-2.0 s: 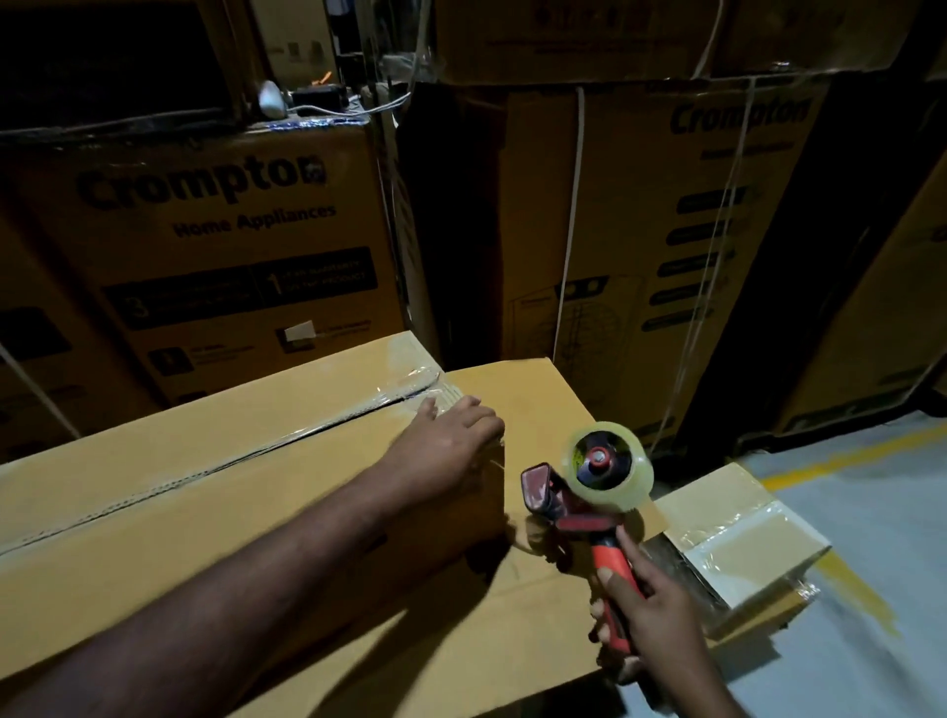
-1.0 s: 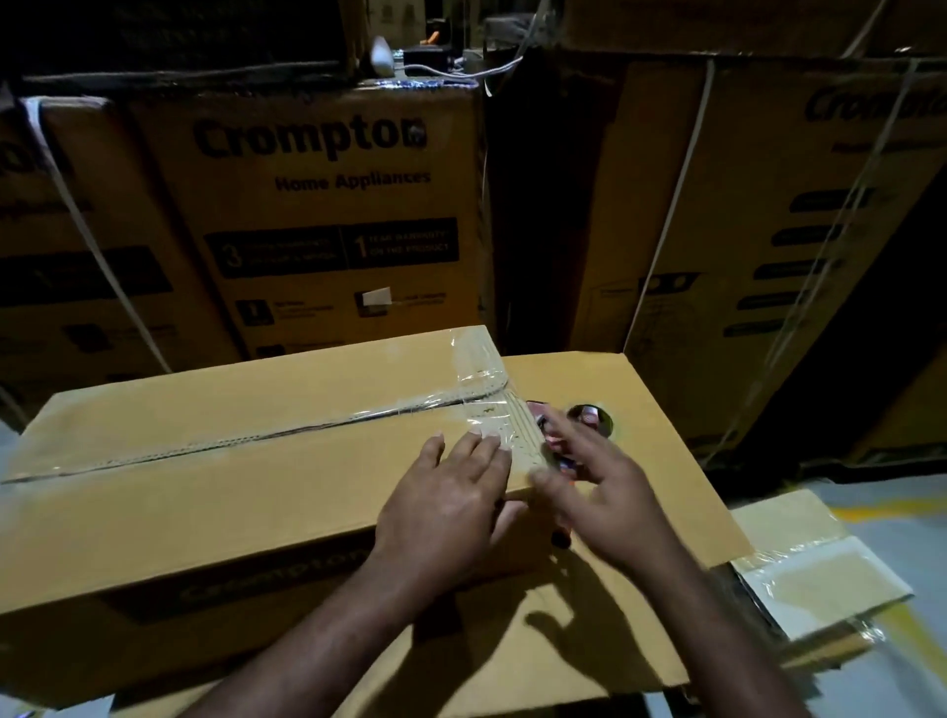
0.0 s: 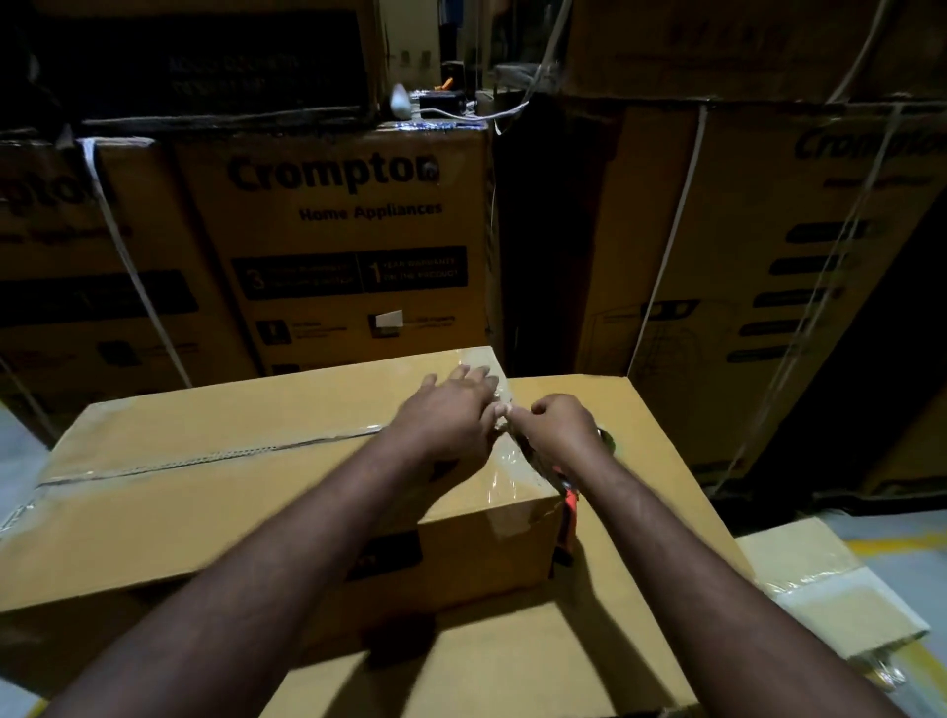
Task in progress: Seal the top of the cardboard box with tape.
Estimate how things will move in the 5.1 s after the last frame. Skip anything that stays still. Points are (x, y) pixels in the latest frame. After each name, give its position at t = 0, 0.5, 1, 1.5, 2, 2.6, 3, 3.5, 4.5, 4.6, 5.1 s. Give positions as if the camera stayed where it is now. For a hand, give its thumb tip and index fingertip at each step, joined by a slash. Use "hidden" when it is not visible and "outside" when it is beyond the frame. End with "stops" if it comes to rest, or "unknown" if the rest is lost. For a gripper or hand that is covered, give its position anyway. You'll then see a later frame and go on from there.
brown Crompton cardboard box: (281, 496) (286, 477) (299, 478) (317, 477) (349, 460) (340, 456) (322, 455) (277, 452) (222, 478) (220, 482) (262, 449)
left hand: (501, 405)/(499, 374) (510, 420)/(503, 381) (499, 355)/(491, 348) (478, 343)/(459, 364) (199, 399)/(177, 399) (27, 520)/(57, 521) (22, 514)/(45, 533) (134, 600)/(53, 529) (231, 670)/(235, 591) (166, 617)/(173, 582) (149, 617)/(147, 514)
right hand: (502, 404)/(521, 425) (503, 379)/(513, 412) (516, 386)/(523, 407) (511, 379)/(514, 404) (478, 333)/(495, 334) (374, 433)/(387, 438) (379, 413)/(394, 421) (384, 365)/(408, 374) (266, 482)/(288, 513) (262, 492)/(299, 524) (185, 612)/(233, 533)

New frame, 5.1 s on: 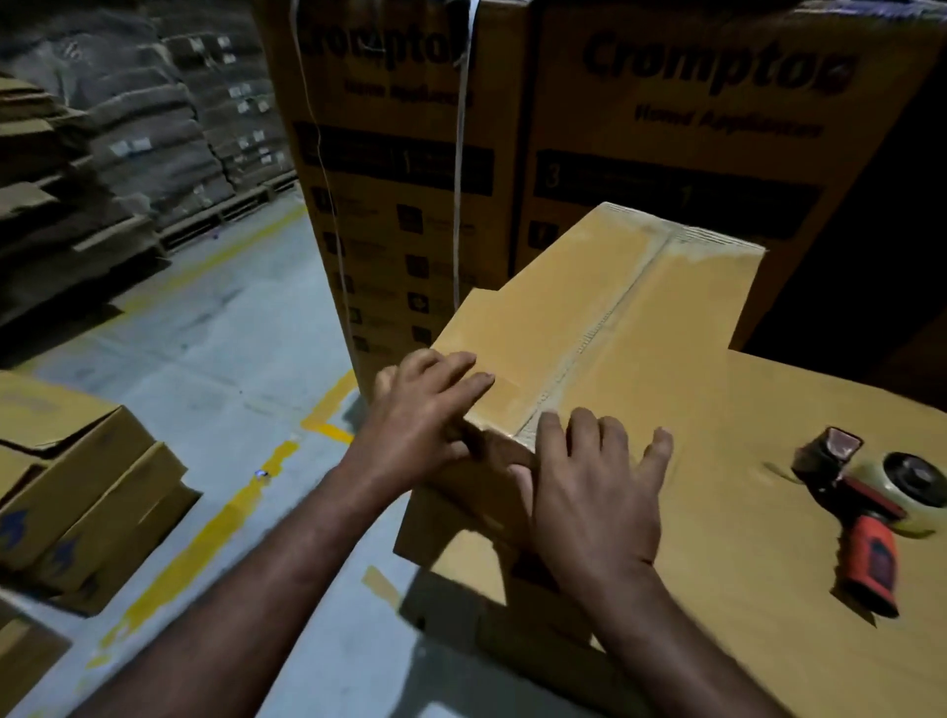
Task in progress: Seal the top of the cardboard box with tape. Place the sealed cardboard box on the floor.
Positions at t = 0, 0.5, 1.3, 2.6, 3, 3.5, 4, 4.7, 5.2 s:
brown Crompton cardboard box: (607, 355) (581, 352) (658, 389) (626, 406) (638, 415) outside hidden outside outside
left hand: (465, 460)/(483, 375) (441, 420)/(415, 348) (594, 518)/(592, 492) (575, 421)/(507, 374) (550, 419)/(490, 362) (934, 286)/(898, 276) unknown
right hand: (519, 475)/(563, 424) (499, 468)/(551, 413) (677, 501)/(674, 489) (759, 450)/(761, 453) (761, 461)/(813, 411) outside unknown

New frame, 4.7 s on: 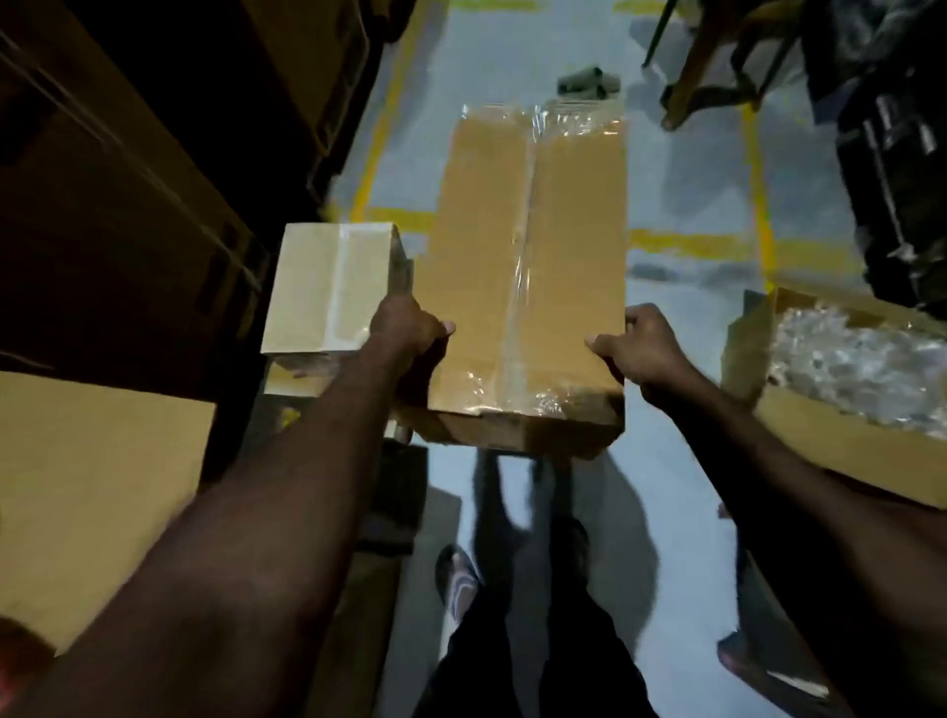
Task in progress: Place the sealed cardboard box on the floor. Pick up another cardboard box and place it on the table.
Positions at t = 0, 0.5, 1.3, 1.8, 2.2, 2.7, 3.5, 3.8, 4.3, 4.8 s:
brown Crompton cardboard box: (525, 281) (495, 350) (480, 361) (485, 352) (485, 352) (485, 352) hidden hidden hidden hidden
left hand: (458, 322)/(415, 327) (451, 392)/(439, 391) (463, 420)/(446, 416) (465, 385)/(452, 382) (482, 373)/(490, 394) (344, 477)/(383, 497) outside outside outside outside
right hand: (591, 344)/(598, 351) (528, 406)/(529, 400) (509, 419)/(518, 415) (497, 376)/(497, 387) (504, 356)/(499, 366) (362, 442)/(386, 471) outside unknown

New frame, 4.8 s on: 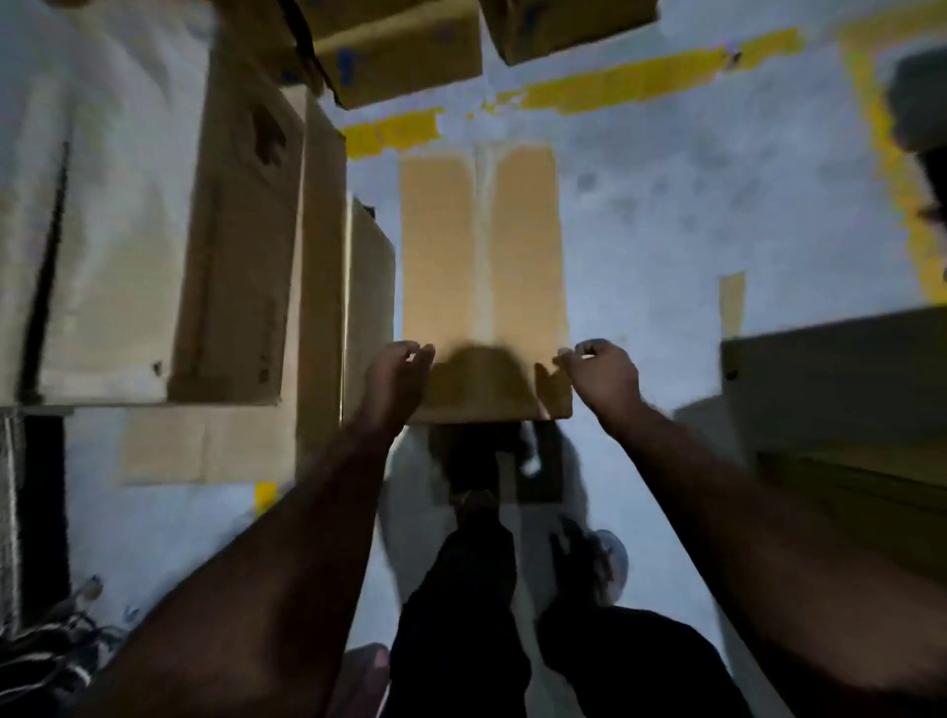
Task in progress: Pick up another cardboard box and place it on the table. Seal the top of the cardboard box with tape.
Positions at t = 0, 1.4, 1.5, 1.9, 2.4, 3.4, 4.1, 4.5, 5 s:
tan cardboard box with pale seam: (482, 281) (589, 160) (677, 54) hidden hidden hidden hidden hidden hidden
left hand: (429, 347)/(429, 366) (466, 31)/(384, 100) outside unknown
right hand: (560, 350)/(568, 359) outside/(832, 72) outside unknown

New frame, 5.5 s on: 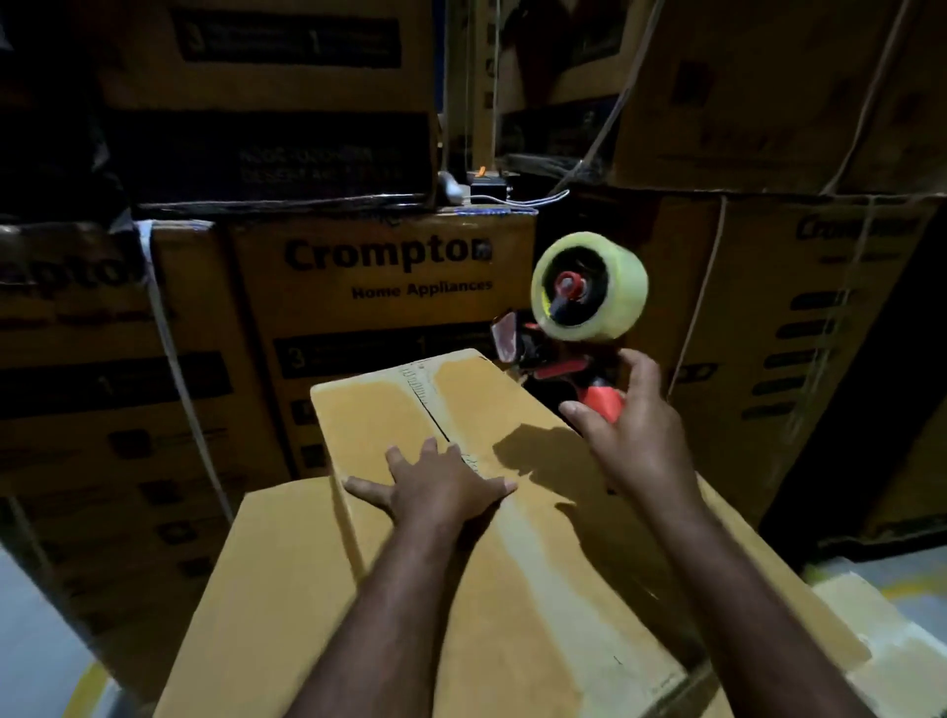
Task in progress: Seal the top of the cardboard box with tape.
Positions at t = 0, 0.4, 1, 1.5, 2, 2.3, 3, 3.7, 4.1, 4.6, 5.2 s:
red-handled tape dispenser: (574, 343) (525, 376) (517, 395) (495, 314) (418, 332) (383, 331) (344, 372) (329, 381) (329, 387) (321, 400) (373, 431)
tan cardboard box with pale seam: (511, 540) (498, 519) (497, 507) (492, 514) (463, 537) (454, 528) (433, 525) (436, 525) (444, 522) (436, 531) (461, 549)
left hand: (515, 479)/(453, 447) (432, 440)/(406, 429) (372, 403)/(349, 382) (351, 410)/(324, 396) (292, 460)/(262, 457) (279, 351)/(353, 419) (299, 388)/(301, 398) (296, 400)/(289, 412) (311, 416)/(310, 426) (312, 413)/(291, 436) (309, 411)/(295, 433)
right hand: (568, 402)/(618, 353) (531, 434)/(562, 390) (537, 450)/(563, 406) (516, 371)/(535, 339) (450, 379)/(462, 345) (418, 384)/(436, 345) (387, 429)/(398, 363) (389, 437)/(396, 372) (386, 446)/(391, 378) (378, 451)/(368, 386) (455, 483)/(426, 408)

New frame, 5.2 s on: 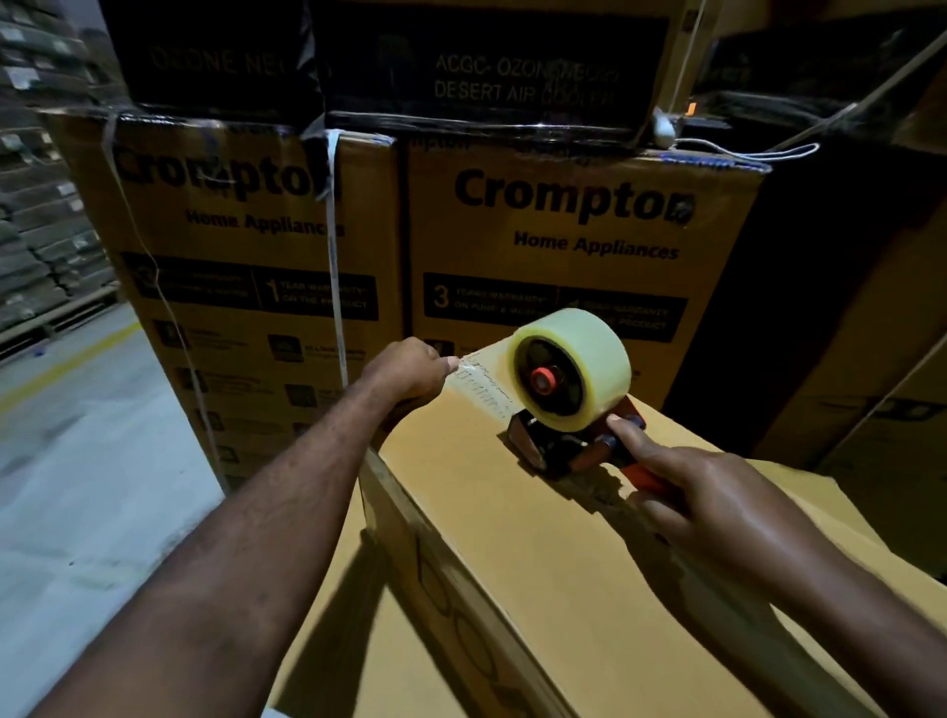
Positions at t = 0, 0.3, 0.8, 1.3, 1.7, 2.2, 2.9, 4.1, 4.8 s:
red-handled tape dispenser: (577, 423) (608, 450) (584, 434) (548, 385) (567, 402) (574, 418) (741, 589) outside outside
tan cardboard box with pale seam: (592, 548) (608, 546) (602, 570) (597, 536) (630, 572) (624, 597) (581, 607) (705, 715) outside
left hand: (456, 359)/(437, 377) (456, 367)/(447, 351) (488, 508)/(493, 459) (426, 430)/(459, 412) (713, 696)/(605, 553) outside/(663, 622) outside/(638, 632) outside/(724, 686) outside/(805, 687)
right hand: (631, 493)/(624, 403) (660, 531)/(664, 442) (624, 498)/(624, 405) (576, 434)/(576, 362) (591, 456)/(596, 380) (603, 474)/(599, 393) (822, 689)/(796, 553) outside outside

